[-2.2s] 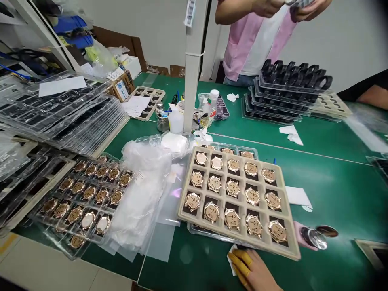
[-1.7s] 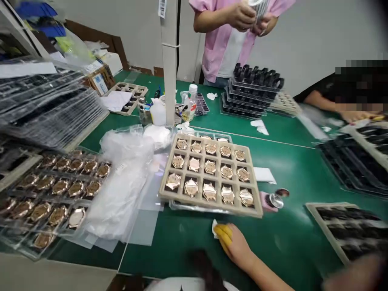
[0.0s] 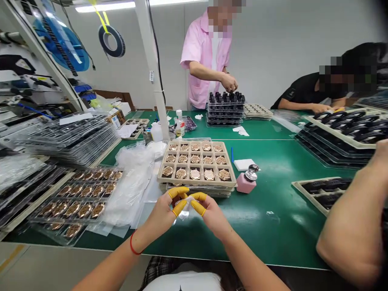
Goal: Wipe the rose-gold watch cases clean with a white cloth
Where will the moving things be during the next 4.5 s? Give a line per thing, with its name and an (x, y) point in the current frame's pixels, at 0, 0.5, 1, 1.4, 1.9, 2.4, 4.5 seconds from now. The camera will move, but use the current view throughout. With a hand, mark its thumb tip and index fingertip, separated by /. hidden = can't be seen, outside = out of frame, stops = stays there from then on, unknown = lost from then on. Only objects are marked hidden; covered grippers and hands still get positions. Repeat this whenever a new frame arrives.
white cloth: (187, 205) (199, 200) (181, 202) (197, 194) (207, 191) (274, 176) (229, 132)
left hand: (185, 201)/(186, 191) (194, 202)/(194, 203) (182, 196)/(183, 196) (201, 190)/(202, 190) (204, 194)/(200, 194) (175, 157)/(176, 156) (186, 157)/(187, 163)
right hand: (189, 204)/(187, 201) (203, 198)/(203, 197) (251, 273)/(250, 282) (203, 195)/(200, 183) (209, 189)/(206, 193) (287, 166)/(282, 167) (227, 123)/(221, 124)

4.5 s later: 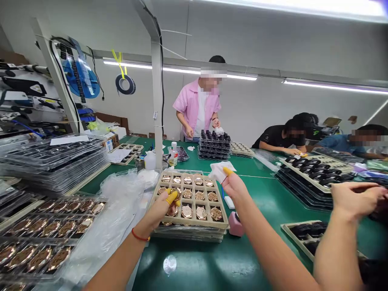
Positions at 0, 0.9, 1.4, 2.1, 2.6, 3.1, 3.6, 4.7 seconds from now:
white cloth: (221, 171) (204, 191) (201, 193) (197, 196) (206, 190) (202, 202) (197, 213) (202, 217)
rose-gold watch case: (175, 194) (198, 192) (189, 196) (189, 197) (192, 201) (194, 202) (190, 211) (194, 214)
left hand: (181, 192)/(180, 197) (203, 200)/(208, 197) (190, 203)/(187, 202) (190, 198)/(192, 191) (191, 200)/(191, 190) (193, 203)/(196, 200) (189, 206)/(194, 203) (196, 213)/(193, 220)
right hand: (219, 162)/(214, 162) (203, 188)/(200, 185) unknown

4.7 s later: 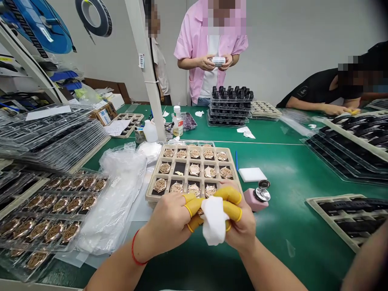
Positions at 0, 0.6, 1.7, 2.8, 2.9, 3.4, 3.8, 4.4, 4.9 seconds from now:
white cloth: (214, 220) (220, 213) (232, 194) (213, 228) (216, 232) (222, 220) (226, 203) (223, 213) (234, 246)
rose-gold watch case: (201, 212) (200, 204) (213, 208) hidden hidden (198, 205) (208, 206) (202, 200) (205, 223)
left hand: (204, 210)/(199, 216) (203, 210)/(207, 200) (205, 205)/(211, 200) (194, 209)/(207, 207) (194, 212)/(210, 212) (207, 207)/(210, 212) (205, 204)/(209, 207) (202, 201)/(203, 195) (212, 236)/(210, 221)
right hand: (209, 211)/(203, 215) (214, 207)/(212, 197) (224, 191)/(222, 178) (203, 227)/(199, 218) (205, 233)/(202, 225) (214, 218)/(205, 209) (218, 194)/(209, 190) (213, 203)/(206, 192) (221, 237)/(209, 224)

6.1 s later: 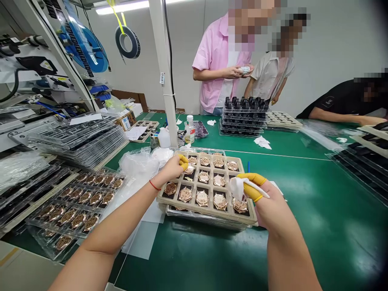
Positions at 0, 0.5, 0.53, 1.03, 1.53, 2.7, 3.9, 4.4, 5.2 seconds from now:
white cloth: (239, 188) (235, 183) (235, 182) (221, 188) (218, 194) (230, 205) (225, 211) (218, 206) (220, 210)
rose-gold watch case: (204, 177) (204, 177) (204, 177) (212, 182) hidden (223, 212) (210, 206) (205, 202) (208, 232)
left hand: (186, 166)/(188, 165) (199, 174)/(200, 176) (201, 175)/(202, 175) (207, 184)/(208, 185) (207, 199)/(211, 206) (207, 210)/(212, 200) (212, 202)/(212, 196) (208, 198)/(214, 195) (213, 227)/(216, 222)
right hand: (239, 184)/(236, 177) (241, 182)/(233, 177) (240, 182)/(233, 177) (227, 183)/(221, 178) (214, 188)/(211, 190) (219, 192)/(211, 196) (226, 195)/(222, 195) (210, 204)/(210, 201) unknown

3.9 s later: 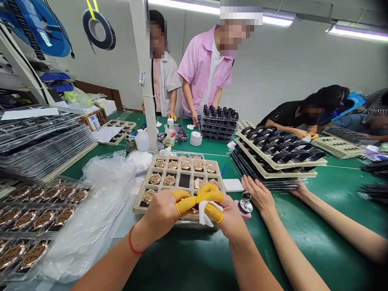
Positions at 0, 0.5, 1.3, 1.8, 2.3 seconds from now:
white cloth: (207, 213) (201, 209) (202, 213) (203, 215) (216, 205)
rose-gold watch case: (194, 210) (192, 206) (201, 231) (199, 201) (205, 208)
left hand: (195, 206)/(194, 199) (190, 202)/(196, 199) (196, 231)/(198, 225) (198, 210)/(208, 205) (205, 217)/(206, 210)
right hand: (208, 198)/(204, 197) (193, 208)/(193, 205) unknown

